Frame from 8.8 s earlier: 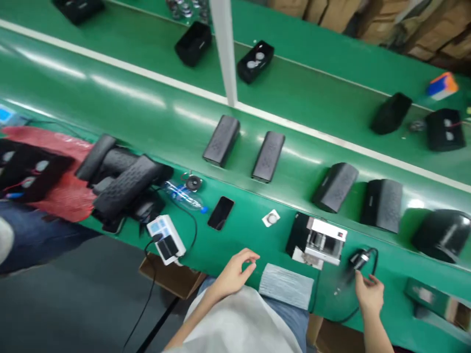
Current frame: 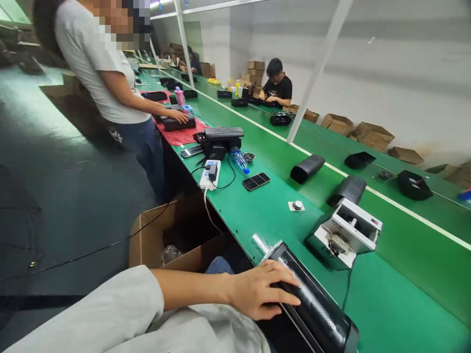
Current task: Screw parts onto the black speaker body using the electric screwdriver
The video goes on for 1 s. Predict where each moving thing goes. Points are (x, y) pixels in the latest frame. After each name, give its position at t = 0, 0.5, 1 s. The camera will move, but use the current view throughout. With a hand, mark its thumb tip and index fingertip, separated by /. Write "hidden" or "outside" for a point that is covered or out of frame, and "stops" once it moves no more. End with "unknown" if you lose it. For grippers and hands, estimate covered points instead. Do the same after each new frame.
black speaker body: (311, 302) (292, 277) (292, 277)
left hand: (281, 309)/(296, 299) (303, 212)/(303, 203) (292, 210)/(292, 203)

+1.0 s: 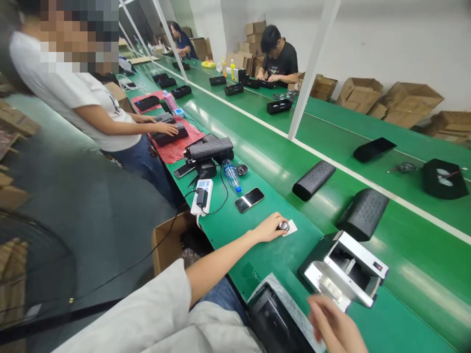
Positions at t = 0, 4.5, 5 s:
left hand: (286, 234)/(287, 224) (246, 227)/(242, 220) (242, 252)/(239, 239)

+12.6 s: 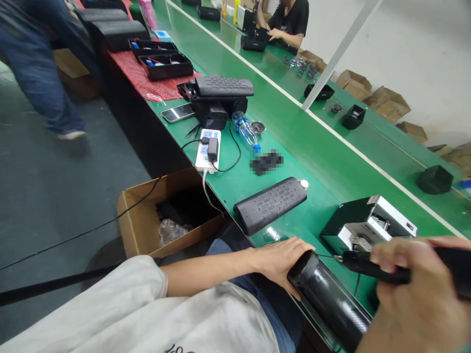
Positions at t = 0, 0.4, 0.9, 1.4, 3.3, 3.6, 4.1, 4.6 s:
black electric screwdriver: (412, 269) (395, 258) (442, 263) outside outside (449, 287) (440, 284) outside
black speaker body: (331, 299) (327, 295) (327, 294) (338, 309) (341, 309) (316, 283) (315, 284) (335, 305)
left hand: (302, 308)/(319, 253) (303, 308)/(317, 253) (302, 309)/(314, 254) (299, 308)/(316, 250) (298, 306)/(317, 254) (284, 277)/(306, 243) (286, 273)/(307, 242) (298, 303)/(314, 249)
right hand: (406, 243)/(435, 253) (384, 241)/(417, 250) (382, 239)/(408, 244) outside outside (400, 254)/(394, 258) (403, 254)/(394, 258) outside

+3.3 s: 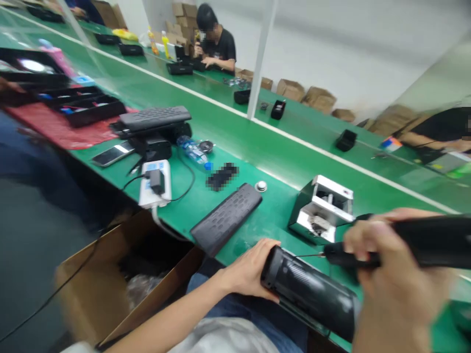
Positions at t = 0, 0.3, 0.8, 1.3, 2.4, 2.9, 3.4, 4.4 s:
black electric screwdriver: (405, 245) (355, 235) (349, 235) (456, 244) hidden hidden outside hidden
black speaker body: (311, 292) (291, 277) (290, 278) (307, 291) (309, 292) (307, 291) (296, 284) (308, 292)
left hand: (276, 310)/(280, 248) (263, 285)/(273, 241) (263, 280)/(273, 240) (276, 307)/(279, 245) (275, 307)/(279, 247) (275, 305)/(278, 245) (262, 290)/(272, 243) (275, 307)/(278, 244)
right hand: (348, 226)/(370, 221) (318, 223)/(321, 227) (319, 222)/(321, 228) (451, 226)/outside unknown

